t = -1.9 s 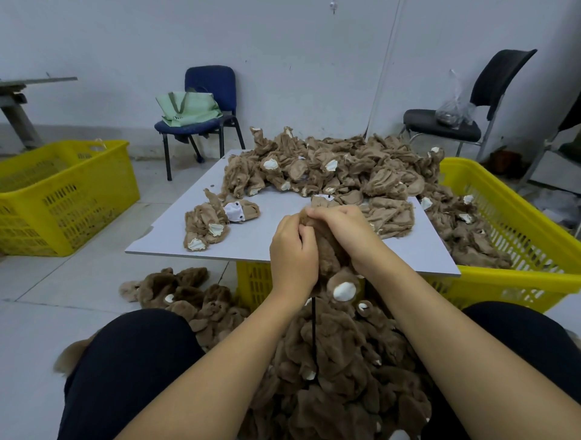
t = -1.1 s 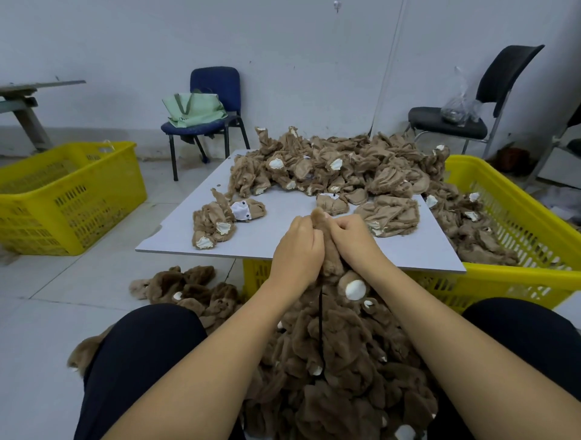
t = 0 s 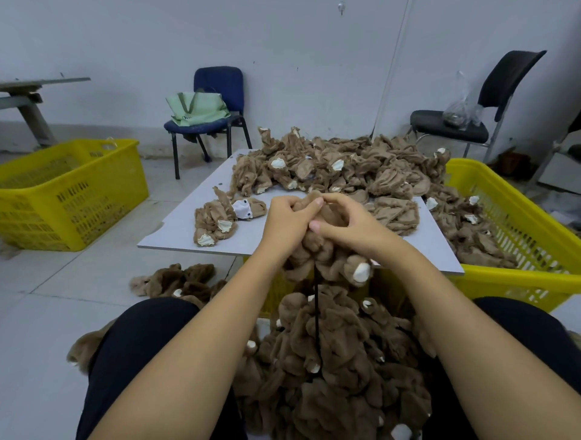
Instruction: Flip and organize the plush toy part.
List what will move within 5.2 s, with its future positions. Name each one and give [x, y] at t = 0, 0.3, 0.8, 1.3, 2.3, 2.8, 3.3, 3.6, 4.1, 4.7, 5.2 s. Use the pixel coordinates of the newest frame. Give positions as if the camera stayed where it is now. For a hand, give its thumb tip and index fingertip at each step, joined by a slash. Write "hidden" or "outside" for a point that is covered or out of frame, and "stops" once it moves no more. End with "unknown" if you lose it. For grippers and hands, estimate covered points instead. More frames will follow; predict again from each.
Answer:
brown plush toy skin: [321, 243] [322, 232] [324, 221] [296, 204] [307, 222] [313, 235] [315, 247] [319, 250] [320, 262] [319, 265] [317, 268]
left hand: [320, 199]/[308, 217] [304, 196]/[308, 209] [319, 242]/[329, 243] [317, 236]/[314, 249] [278, 206]/[289, 206] [303, 204]/[315, 205] [301, 223]/[303, 236] [314, 202]/[316, 207] [310, 204]/[316, 228] [308, 204]/[321, 230] [314, 218]/[313, 229]
right hand: [310, 224]/[313, 200] [327, 213]/[337, 190] [315, 224]/[332, 234] [310, 204]/[302, 192] [320, 207]/[318, 192] [324, 212]/[315, 205] [321, 229]/[318, 240] [326, 215]/[315, 219] [322, 228]/[307, 225] [315, 223]/[301, 223] [324, 239]/[311, 237]

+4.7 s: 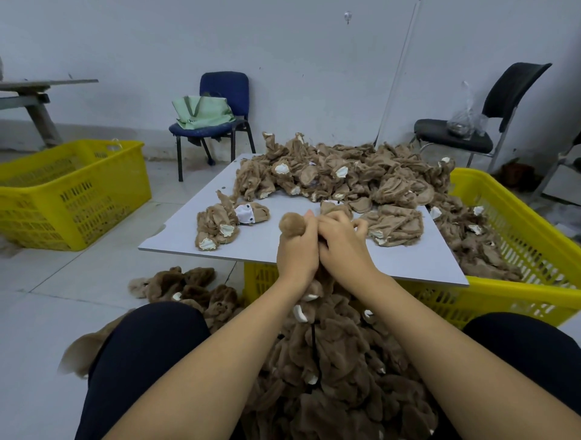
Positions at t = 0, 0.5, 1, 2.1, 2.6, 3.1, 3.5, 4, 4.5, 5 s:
brown plush toy skin: [321, 274] [319, 276] [327, 222] [331, 247] [323, 265] [319, 260] [320, 254] [322, 269] [328, 263] [320, 273]
left hand: [312, 211]/[324, 238] [317, 226]/[316, 237] [303, 203]/[324, 214] [308, 222]/[308, 221] [320, 214]/[314, 223] [315, 215]/[314, 232] [310, 216]/[314, 219] [314, 219]/[314, 236] [313, 199]/[323, 230] [318, 205]/[314, 234]
right hand: [318, 230]/[304, 230] [327, 247]/[314, 245] [310, 226]/[314, 220] [323, 226]/[327, 225] [323, 231]/[316, 219] [323, 228]/[316, 229] [323, 214]/[321, 217] [325, 231]/[322, 243] [322, 206]/[323, 215] [320, 226]/[316, 226]

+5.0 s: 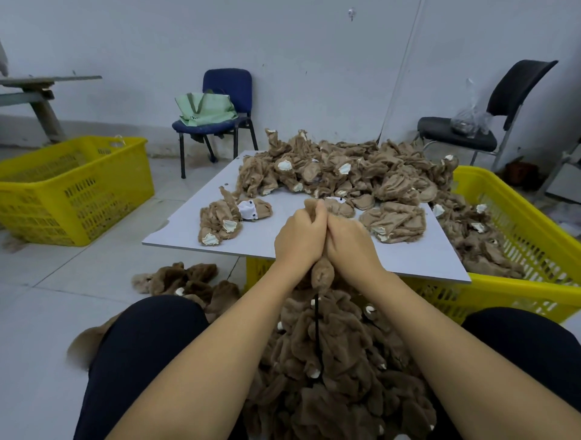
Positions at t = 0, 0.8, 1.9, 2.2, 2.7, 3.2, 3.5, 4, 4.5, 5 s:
brown plush toy skin: [322, 268] [330, 251] [310, 264] [305, 274] [299, 260] [306, 265] [304, 275] [305, 283] [300, 274] [306, 276]
left hand: [322, 200]/[317, 229] [319, 210]/[321, 208] [319, 216]/[310, 212] [323, 233]/[317, 231] [323, 216]/[318, 221] [317, 193]/[297, 202] [317, 223]/[307, 218] [314, 231]/[307, 227] [316, 219]/[310, 216] [318, 210]/[309, 212]
right hand: [324, 221]/[319, 221] [329, 220]/[318, 221] [320, 226]/[323, 227] [314, 239]/[319, 243] [312, 229]/[323, 238] [307, 224]/[311, 236] [308, 239]/[313, 249] [307, 253]/[314, 262] [306, 243]/[315, 253] [308, 247]/[318, 256]

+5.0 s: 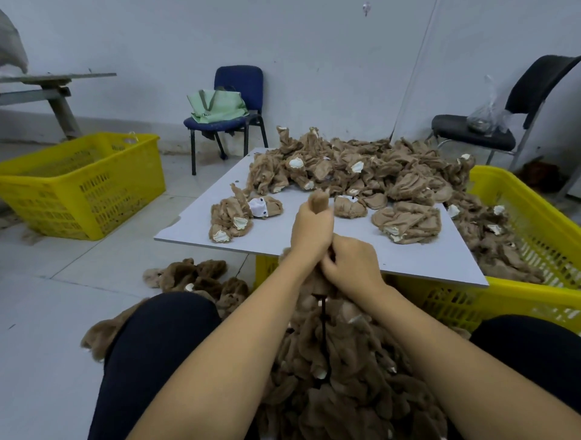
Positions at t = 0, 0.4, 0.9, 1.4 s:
brown plush toy skin: [319, 275] [325, 282] [330, 291] [333, 286]
left hand: [331, 208]/[322, 210] [333, 217]/[329, 221] [336, 234]/[329, 237] [334, 215]/[328, 224]
right hand: [321, 246]/[331, 255] [326, 248]/[334, 257] [329, 260]/[332, 269] [335, 264]/[337, 268]

